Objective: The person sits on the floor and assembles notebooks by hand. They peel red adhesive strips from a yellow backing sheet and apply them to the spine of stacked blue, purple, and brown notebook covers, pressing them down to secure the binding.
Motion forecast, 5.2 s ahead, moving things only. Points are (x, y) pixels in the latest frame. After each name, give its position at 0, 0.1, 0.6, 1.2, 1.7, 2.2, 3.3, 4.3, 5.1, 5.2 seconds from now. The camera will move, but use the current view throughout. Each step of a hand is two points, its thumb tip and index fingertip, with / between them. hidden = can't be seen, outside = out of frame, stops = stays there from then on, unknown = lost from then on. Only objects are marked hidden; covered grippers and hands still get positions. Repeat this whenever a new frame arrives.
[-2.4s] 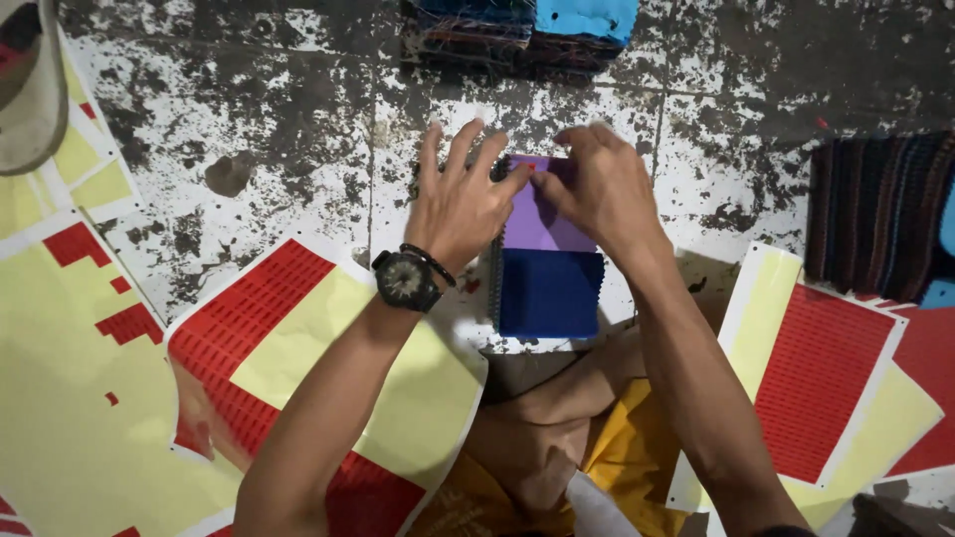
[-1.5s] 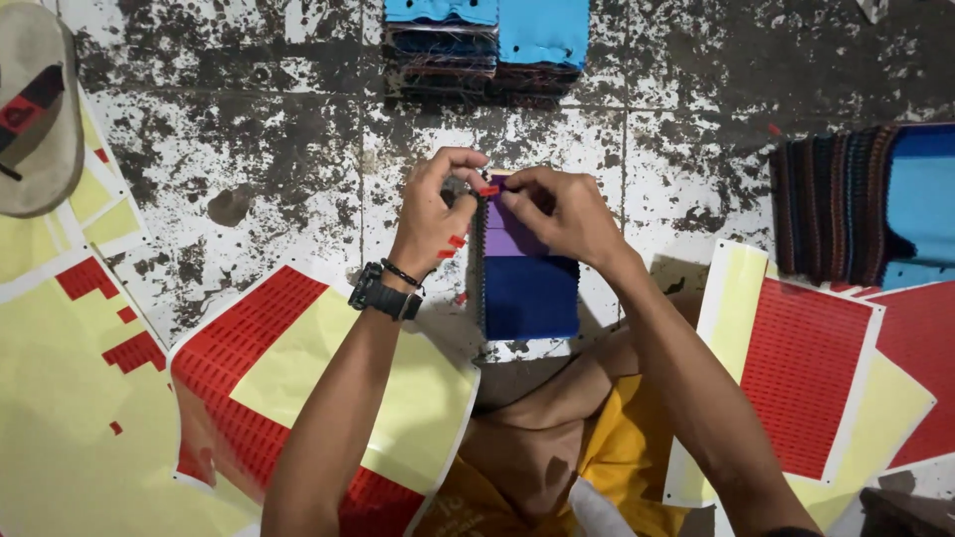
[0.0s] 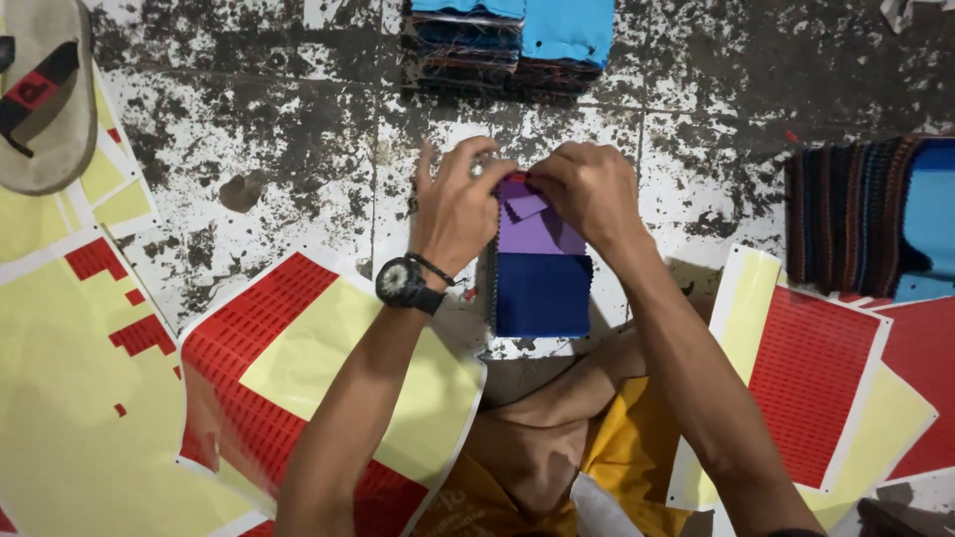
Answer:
small dark metal tool: hidden hidden hidden (475, 192) (482, 189) (488, 178) hidden hidden hidden hidden
small red sticker: hidden hidden (480, 215) hidden hidden hidden (513, 200) (517, 178) hidden hidden
small red sticker: hidden hidden hidden hidden hidden hidden (484, 220) hidden (510, 212) (513, 209)
small red sticker: hidden hidden (466, 230) (474, 245) (483, 245) hidden (469, 234) hidden (496, 228) (498, 222)
small red sticker: hidden hidden (456, 243) (464, 256) (473, 255) hidden (460, 249) hidden (489, 241) (491, 236)
left hand: (481, 186)/(509, 172) (467, 186)/(498, 164) (481, 190)/(509, 160) (481, 197)/(503, 168) (487, 195)/(511, 165) (484, 190)/(505, 186) (486, 187)/(502, 146) (484, 191)/(507, 184) (521, 165)/(527, 151) (496, 157)/(498, 142)
right hand: (538, 177)/(538, 175) (534, 171)/(538, 177) (526, 208)/(522, 203) (520, 200)/(516, 196) (521, 203)/(517, 198) (527, 191)/(520, 189) (526, 211)/(524, 208) (539, 180)/(529, 177) (514, 215)/(509, 210) (525, 213)/(521, 210)

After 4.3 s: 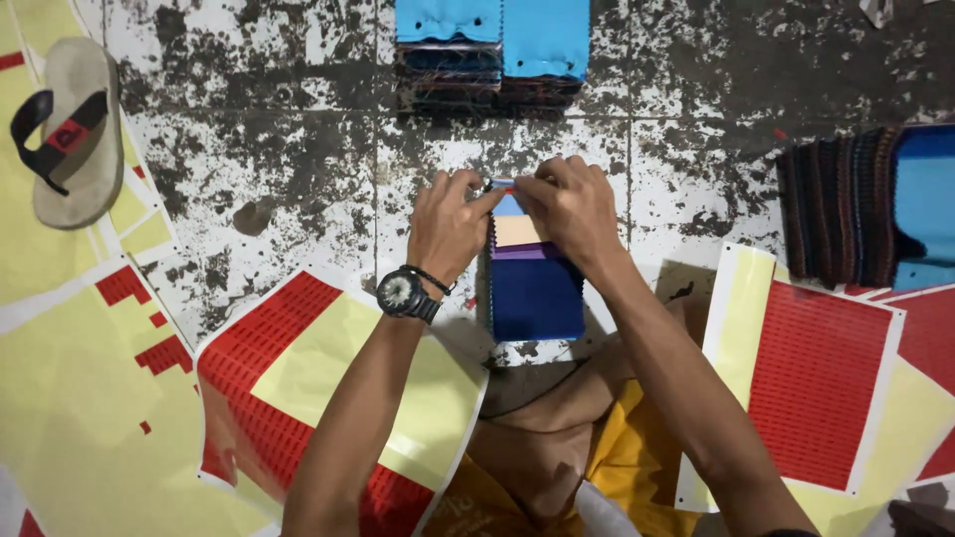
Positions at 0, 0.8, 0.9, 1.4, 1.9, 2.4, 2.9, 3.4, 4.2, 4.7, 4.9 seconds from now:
small dark metal tool: hidden hidden hidden hidden (485, 188) (449, 208) (457, 185) (455, 187) (453, 187) (484, 189) (481, 186)
small red sticker: hidden (501, 221) (504, 219) (507, 190) (510, 188) (507, 189) (520, 206) hidden hidden hidden hidden
small red sticker: hidden (489, 237) (491, 232) hidden hidden hidden (471, 228) (469, 228) (503, 193) stops
small red sticker: hidden (482, 250) (485, 245) hidden hidden hidden (465, 241) (465, 242) hidden hidden hidden
left hand: (478, 204)/(499, 195) (509, 176)/(514, 164) (486, 171)/(487, 157) (479, 200)/(498, 196) (481, 196)/(501, 194) (454, 195)/(471, 185) (477, 179)/(486, 164) (475, 181)/(487, 168) (463, 177)/(474, 168) (483, 188)/(502, 192) (485, 195)/(501, 196)
right hand: (530, 190)/(520, 188) (504, 224)/(499, 219) (515, 222)/(511, 219) (515, 194)/(513, 196) (532, 192)/(527, 187) (531, 184)/(530, 188) (544, 215)/(544, 213) (531, 213)/(536, 215) (522, 201)/(513, 208) (525, 206)/(522, 181) (533, 189)/(528, 185)

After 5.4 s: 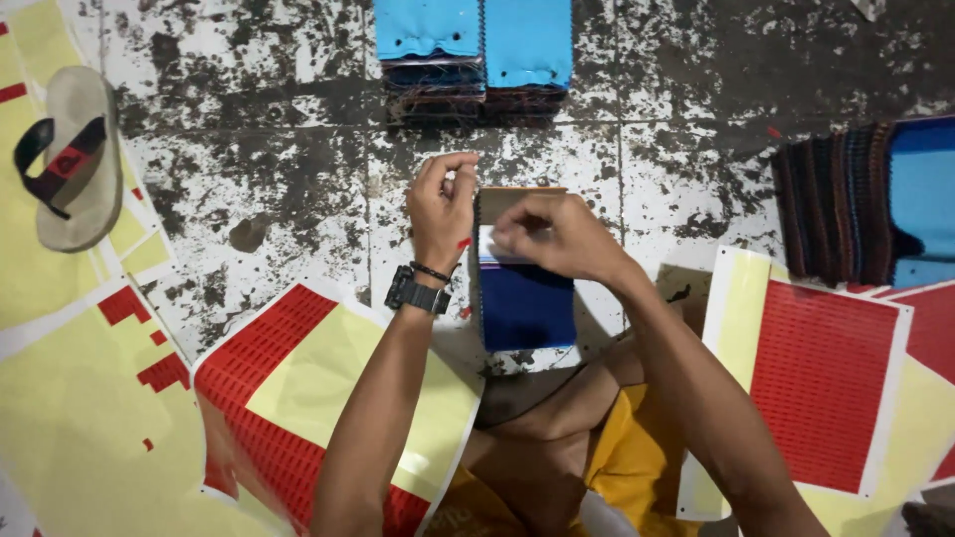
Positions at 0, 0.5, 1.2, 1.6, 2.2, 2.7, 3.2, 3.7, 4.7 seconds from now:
multicolored fabric swatch book: (527, 268) (525, 268) (527, 266) (526, 267) (525, 265) (526, 268) (520, 269) (521, 275) (544, 279)
small dark metal tool: (448, 185) (457, 190) (470, 196) hidden hidden hidden hidden hidden (713, 421)
small red sticker: (464, 243) (492, 219) (501, 196) (494, 196) hidden hidden hidden hidden hidden
left hand: (465, 167)/(476, 159) (451, 169)/(458, 149) (468, 199)/(475, 212) (454, 196)/(476, 182) (482, 202)/(497, 214) (478, 192)/(490, 214) (476, 192)/(498, 215) (493, 206)/(492, 209) (721, 423)/(725, 417)
right hand: (504, 239)/(498, 228) (511, 236)/(505, 233) (507, 214)/(513, 195) (517, 199)/(511, 200) (523, 240)/(522, 234) (519, 235)/(516, 201) (548, 315)/(530, 290) (551, 354)/(553, 317) (702, 421)/(724, 419)

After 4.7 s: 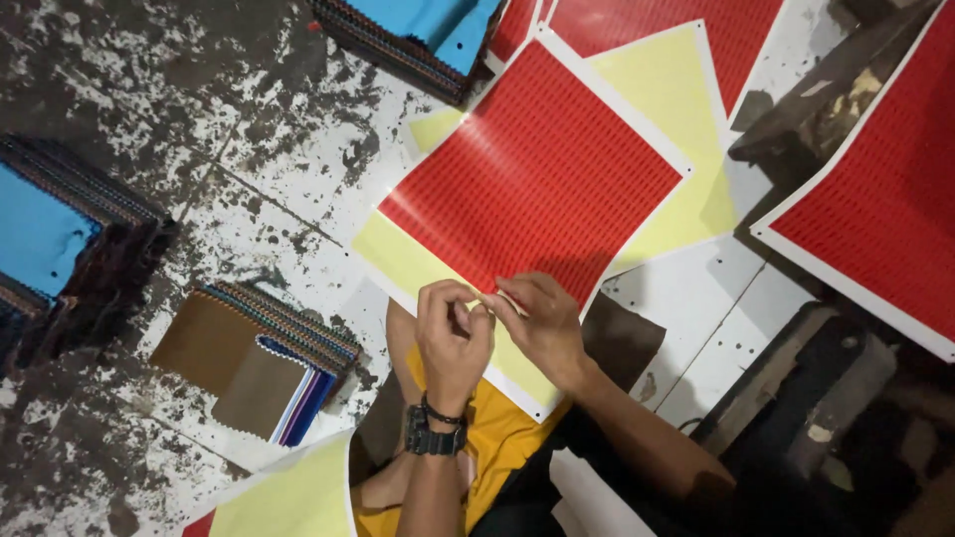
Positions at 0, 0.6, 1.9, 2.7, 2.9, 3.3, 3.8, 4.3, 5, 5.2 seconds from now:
small dark metal tool: (469, 312) (461, 334) hidden hidden hidden hidden hidden hidden hidden hidden
small red sticker: hidden hidden (444, 266) (438, 262) (414, 251) (409, 246) (389, 246) (368, 254) stops
small red sticker: hidden hidden hidden (477, 289) (443, 273) (441, 276) (427, 276) stops
small red sticker: hidden hidden hidden hidden hidden (483, 288) (449, 283) stops
left hand: (477, 305)/(472, 299) (484, 309)/(473, 297) (464, 305)/(434, 268) (472, 302)/(429, 264) (461, 299)/(421, 261) (471, 300)/(426, 256) (454, 288)/(411, 257) (403, 287)/(372, 264) (391, 297)/(370, 270) (388, 295)/(367, 270)
right hand: (488, 302)/(498, 284) (499, 290)/(503, 282) (480, 292)/(488, 277) (478, 285)/(486, 262) (476, 283)/(480, 273) (492, 299)/(483, 283) (469, 281)/(483, 260) (440, 334)/(448, 325) (460, 288)/(471, 275) (449, 362)/(457, 346)

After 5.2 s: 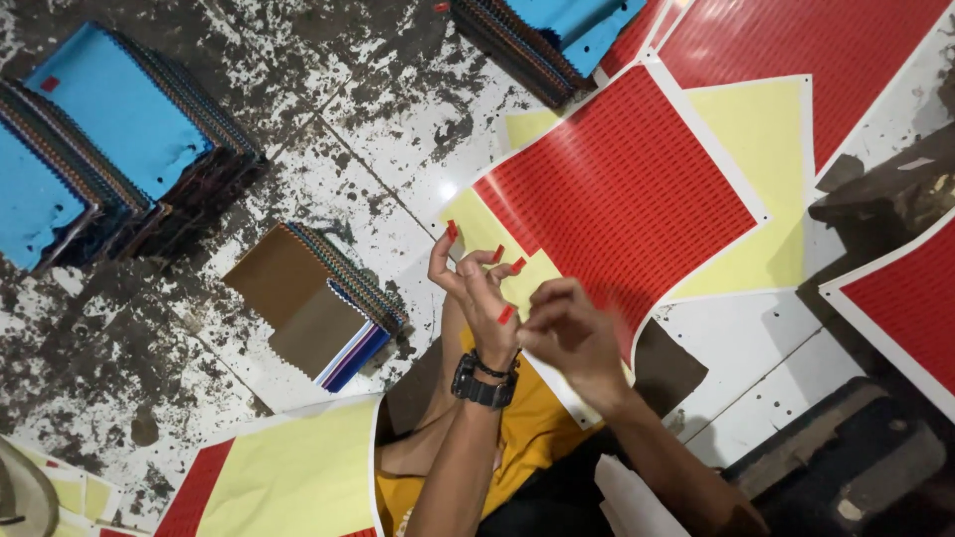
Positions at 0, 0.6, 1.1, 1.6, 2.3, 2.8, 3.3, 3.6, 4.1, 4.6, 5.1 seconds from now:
multicolored fabric swatch book: (313, 306) (313, 306) (313, 306) (313, 306) (313, 306) (313, 306) (336, 299) (348, 294) (340, 297) (331, 300) (347, 291)
small dark metal tool: hidden hidden hidden hidden hidden hidden (221, 315) (250, 295) (232, 298) (245, 299) (235, 293)
small red sticker: (451, 230) (451, 231) (450, 236) (427, 234) hidden hidden hidden hidden hidden hidden hidden
small red sticker: (498, 254) (497, 255) (496, 260) (477, 252) hidden hidden hidden hidden hidden (256, 291) (255, 272)
small red sticker: (518, 265) (517, 265) (514, 271) (495, 262) (303, 371) (280, 357) (247, 279) hidden hidden hidden hidden
small red sticker: (506, 315) (507, 315) (502, 321) (477, 306) (309, 417) (285, 400) hidden hidden hidden (288, 326) hidden
small red sticker: hidden hidden (506, 335) (484, 319) (316, 432) (291, 414) hidden hidden hidden (288, 338) hidden
small red sticker: hidden hidden hidden hidden (317, 448) (293, 429) hidden hidden hidden (287, 349) hidden
left hand: (465, 265)/(446, 239) (463, 267)/(448, 243) (461, 275)/(448, 248) (434, 263)/(419, 241) (244, 372)/(301, 343) (224, 367)/(282, 358) (239, 313)/(243, 305) (268, 304)/(260, 282) (244, 316)/(218, 279) (259, 303)/(236, 273) (240, 305)/(251, 283)
right hand: (510, 342)/(521, 328) (506, 335)/(519, 322) (527, 261)/(545, 241) (519, 302)/(530, 292) (316, 368)/(313, 363) (296, 350)/(297, 348) (262, 273)/(259, 277) (272, 274)/(275, 273) (261, 261)/(265, 263) (257, 293)/(255, 287) (275, 266)/(279, 263)

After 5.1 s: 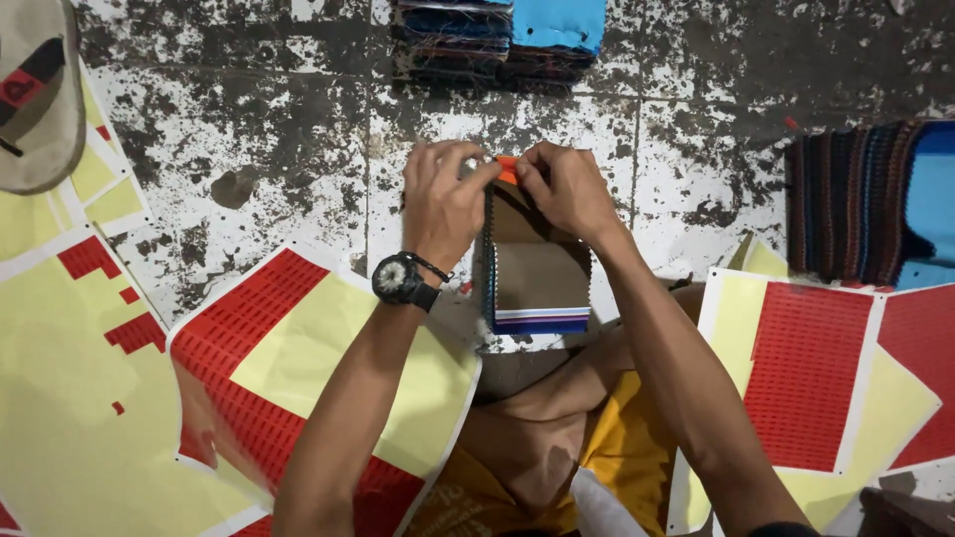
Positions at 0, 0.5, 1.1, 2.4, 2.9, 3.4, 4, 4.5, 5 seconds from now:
small dark metal tool: (475, 164) hidden hidden hidden hidden hidden hidden (442, 173) (475, 166)
small red sticker: hidden hidden hidden hidden (498, 191) (508, 169) (508, 166) hidden hidden
small red sticker: hidden hidden (463, 215) hidden (467, 216) hidden hidden (462, 207) (494, 207)
small red sticker: hidden hidden (453, 225) hidden (456, 228) hidden hidden (453, 219) (485, 219)
small red sticker: hidden hidden (441, 234) hidden (444, 236) hidden hidden (445, 229) (474, 227)
left hand: (468, 177)/(495, 170) (470, 177)/(496, 169) (475, 180)/(485, 128) (457, 173)/(485, 162) (477, 179)/(495, 131) (476, 183)/(497, 172) (470, 181)/(497, 167) (457, 178)/(480, 156) (505, 152)/(507, 146)
right hand: (522, 175)/(521, 174) (526, 174)/(528, 167) (520, 189)/(516, 177) (522, 164)/(536, 174) (519, 200)/(511, 197) (523, 181)/(519, 179) (524, 178)/(530, 177) (524, 173)/(526, 171) (519, 211)/(513, 204)

